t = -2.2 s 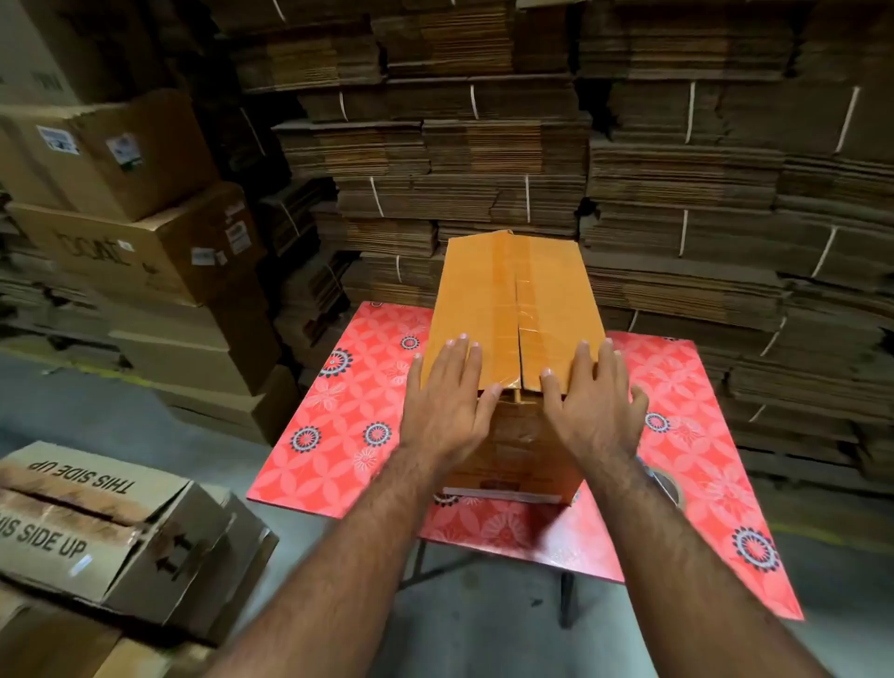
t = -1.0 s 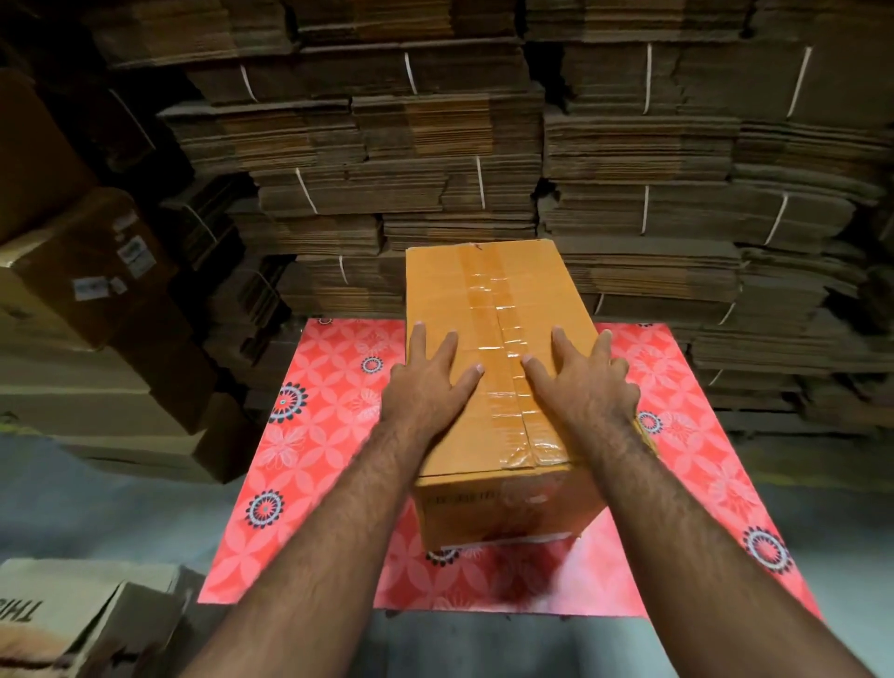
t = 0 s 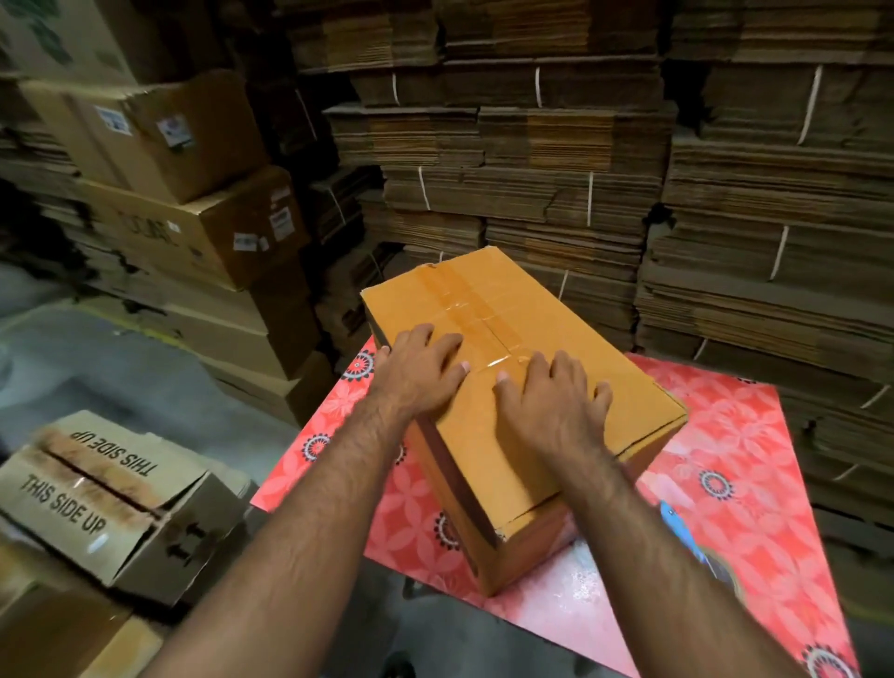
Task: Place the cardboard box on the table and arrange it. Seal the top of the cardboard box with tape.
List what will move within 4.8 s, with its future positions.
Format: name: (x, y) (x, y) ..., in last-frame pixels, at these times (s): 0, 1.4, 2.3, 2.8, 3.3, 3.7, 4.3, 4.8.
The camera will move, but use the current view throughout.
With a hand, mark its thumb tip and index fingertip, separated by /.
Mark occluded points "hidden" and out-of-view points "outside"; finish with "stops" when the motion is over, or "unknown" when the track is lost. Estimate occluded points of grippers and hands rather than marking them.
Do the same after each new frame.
orange cardboard box: (514, 412) (499, 392) (501, 399) (500, 396) (504, 410) stops
blue tape dispenser with tape roll: (697, 548) (697, 548) (697, 548) (697, 548) (689, 563) (699, 554) (767, 290) (458, 320)
left hand: (466, 361)/(457, 335) (418, 337)/(424, 312) (416, 323)/(391, 300) (421, 318)/(399, 296) (598, 381)/(583, 350) (619, 409)/(604, 372) (583, 343)/(576, 345) (380, 277)/(404, 306)
right hand: (502, 373)/(535, 355) (471, 361)/(496, 331) (628, 376)/(672, 358) (633, 367)/(676, 352) (674, 530)/(705, 533) (679, 571)/(704, 539) (710, 285)/(757, 265) (451, 348)/(459, 288)

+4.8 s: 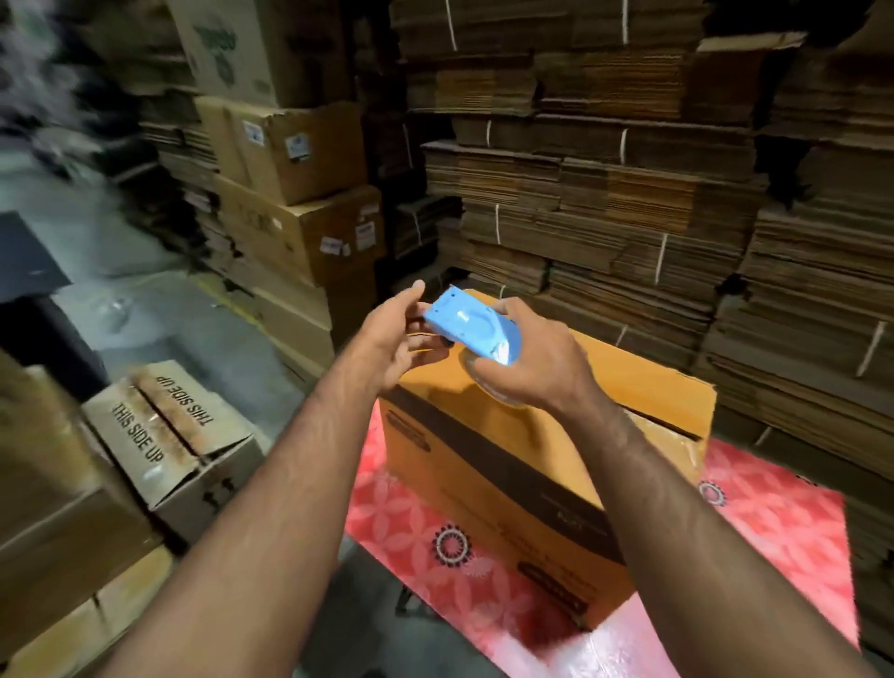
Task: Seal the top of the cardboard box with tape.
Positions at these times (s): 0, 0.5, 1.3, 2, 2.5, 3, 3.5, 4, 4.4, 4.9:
blue tape dispenser with tape roll: (479, 335) (522, 337) (483, 282) (433, 270) (433, 257) (430, 254) (434, 253) (424, 258) (444, 271) (441, 286)
left hand: (425, 288)/(440, 318) (496, 336)/(504, 336) (497, 290)/(495, 286) (471, 291)/(476, 306) (447, 268)/(450, 282) (435, 269)/(437, 282) (429, 264)/(429, 276) (423, 280)/(421, 293) (420, 286)/(418, 297) (411, 312)/(408, 323)
right hand: (471, 362)/(491, 310) (518, 373)/(539, 318) (514, 332)/(543, 289) (484, 323)/(508, 282) (483, 309)/(506, 264) (470, 299)/(484, 254) (476, 311)/(486, 265) (460, 305)/(481, 271) (478, 322)/(494, 287) (465, 330)/(476, 303)

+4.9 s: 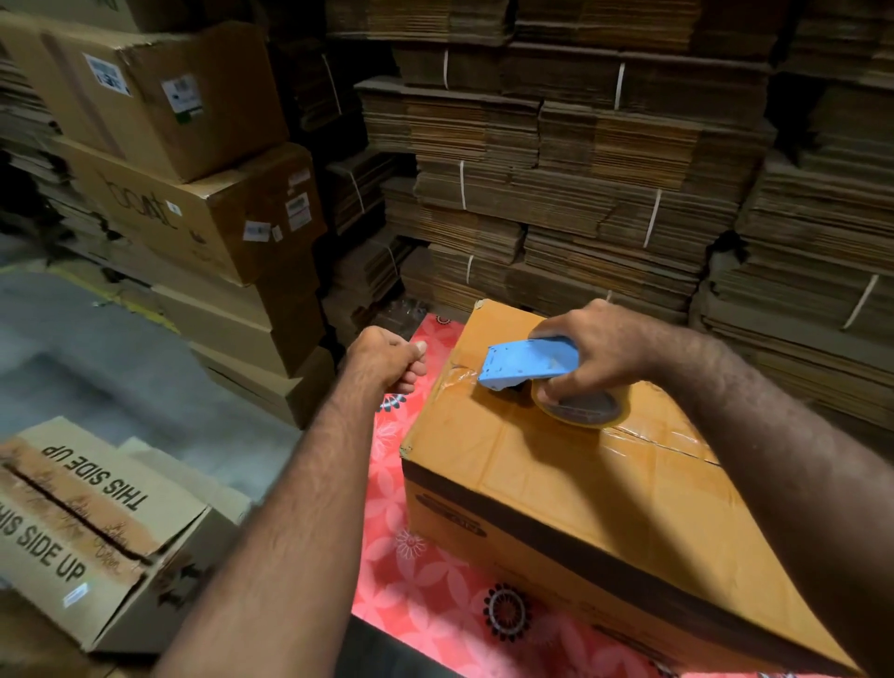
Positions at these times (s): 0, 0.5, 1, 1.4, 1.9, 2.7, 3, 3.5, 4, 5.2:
blue tape dispenser with tape roll: (545, 372) (533, 373) (528, 380) (530, 379) (565, 391) (673, 436) (684, 443) (872, 506) (850, 516) outside
left hand: (421, 346)/(421, 363) (430, 391)/(430, 392) (450, 363)/(465, 371) (461, 385)/(465, 343) (470, 396)/(472, 349) (544, 427)/(537, 367) (560, 434)/(554, 378) (555, 436)/(554, 381) (635, 467)/(623, 399) (735, 523)/(694, 437)
right hand: (530, 388)/(524, 336) (525, 391)/(519, 343) (517, 392)/(500, 342) (523, 393)/(496, 340) (557, 401)/(518, 342) (629, 431)/(597, 378) (630, 430)/(604, 380) (795, 483)/(737, 409) (766, 485)/(718, 423) outside/(848, 476)

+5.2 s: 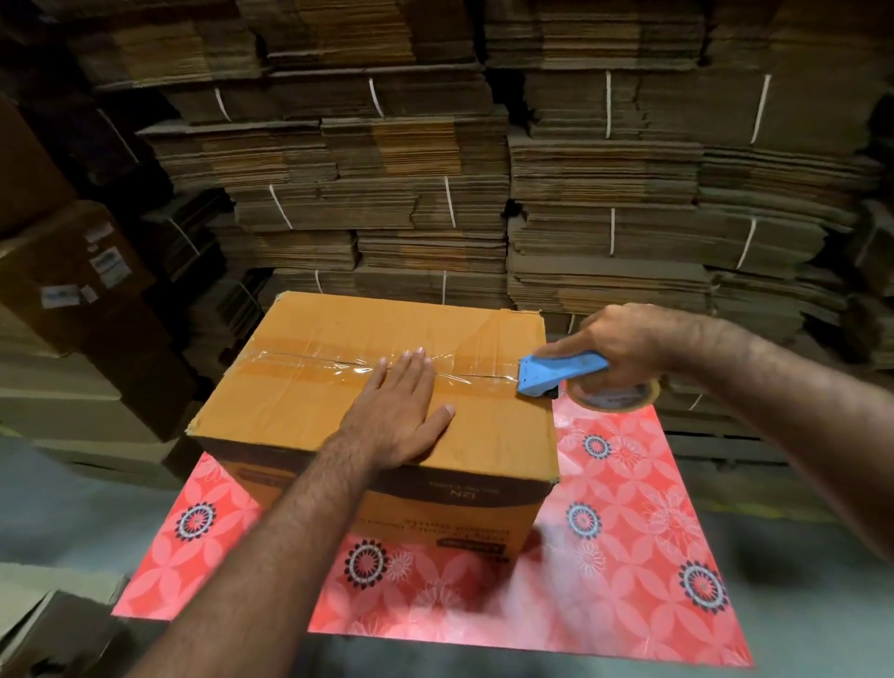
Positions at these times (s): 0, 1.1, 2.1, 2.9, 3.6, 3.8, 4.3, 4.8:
blue tape dispenser with tape roll: (581, 376) (599, 383) (560, 416) (545, 484) (524, 512) stops
left hand: (452, 405)/(433, 355) (499, 447)/(456, 354) (528, 416)/(515, 357) (516, 400)/(504, 347) (452, 391)/(466, 348) (439, 383)/(445, 346) (424, 384)/(432, 343) (367, 379)/(374, 341)
right hand: (569, 384)/(527, 347) (582, 390)/(551, 346) (538, 418)/(544, 386) (545, 458)/(551, 443) (494, 367)/(513, 351) (471, 393)/(494, 351) (464, 380)/(493, 349) (450, 384)/(481, 349)

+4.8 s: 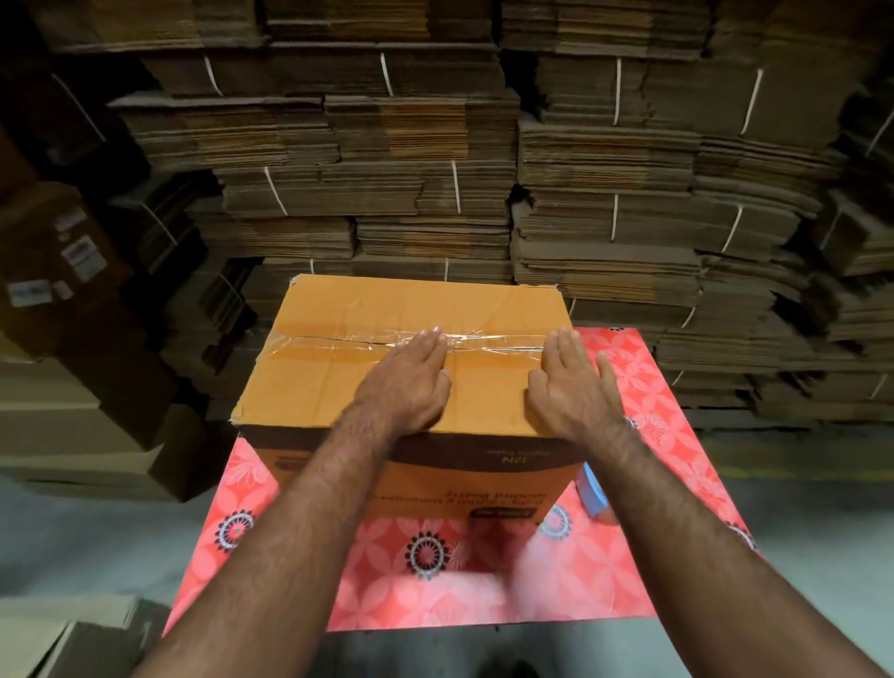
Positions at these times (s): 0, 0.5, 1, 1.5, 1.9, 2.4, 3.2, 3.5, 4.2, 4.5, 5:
orange cardboard box: (416, 391) (416, 391) (416, 391) (416, 391) (416, 391) (416, 391) (425, 404) (424, 401) (426, 400) (424, 399) (438, 389)
left hand: (446, 369)/(442, 330) (393, 367)/(385, 328) (283, 353)/(283, 320) (281, 359)/(288, 323) (281, 359)/(284, 323) (281, 358)/(286, 327) (282, 362)/(276, 349) (283, 339)/(272, 341) (395, 372)/(373, 359) (462, 437)/(402, 401) (428, 358)/(363, 362)
right hand: (535, 370)/(551, 335) (484, 369)/(498, 333) (454, 363)/(470, 324) (369, 370)/(390, 331) (314, 365)/(337, 323) (428, 366)/(449, 332) (585, 370)/(591, 373) (569, 352)/(574, 353) (456, 324)/(469, 294) (451, 304)/(467, 269) (486, 306)/(506, 304)

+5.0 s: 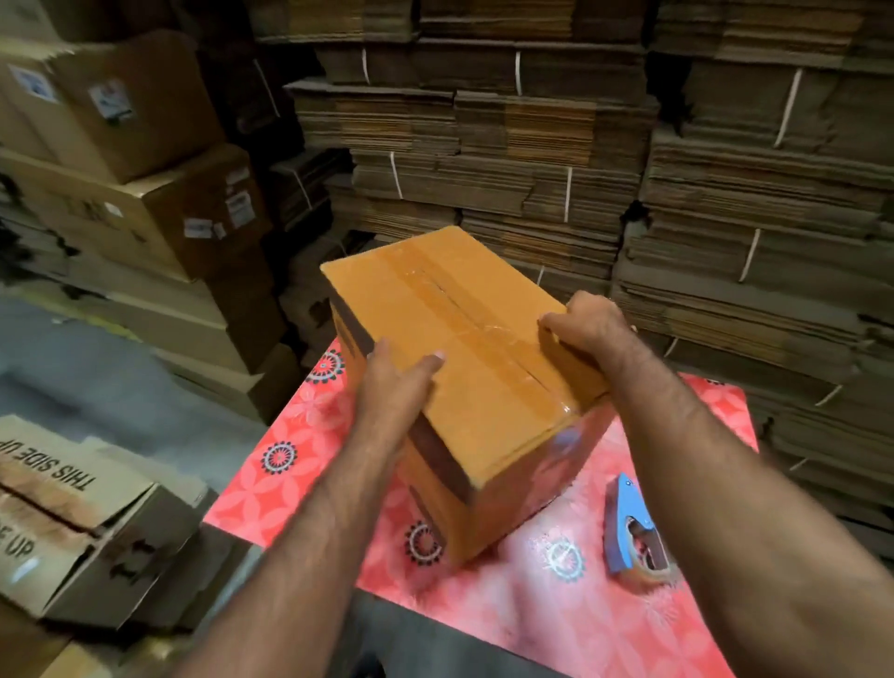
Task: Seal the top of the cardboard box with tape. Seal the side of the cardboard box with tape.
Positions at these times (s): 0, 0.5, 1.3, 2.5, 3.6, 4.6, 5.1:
orange cardboard box: (468, 384) (495, 382) (501, 400) stops
blue tape dispenser with tape roll: (633, 533) (633, 533) (625, 528) (407, 368) (424, 410) (442, 387) (442, 383)
left hand: (451, 347)/(399, 338) (456, 334)/(438, 294) (460, 362)/(441, 325) (383, 300)/(415, 359) (411, 348)/(427, 366) (403, 308)/(419, 354) (413, 320)/(426, 350)
right hand: (539, 315)/(566, 318) (563, 392)/(614, 395) (630, 482)/(656, 485) (426, 387)/(468, 309) (435, 425)/(470, 352) (448, 410)/(477, 333) (452, 401)/(476, 324)

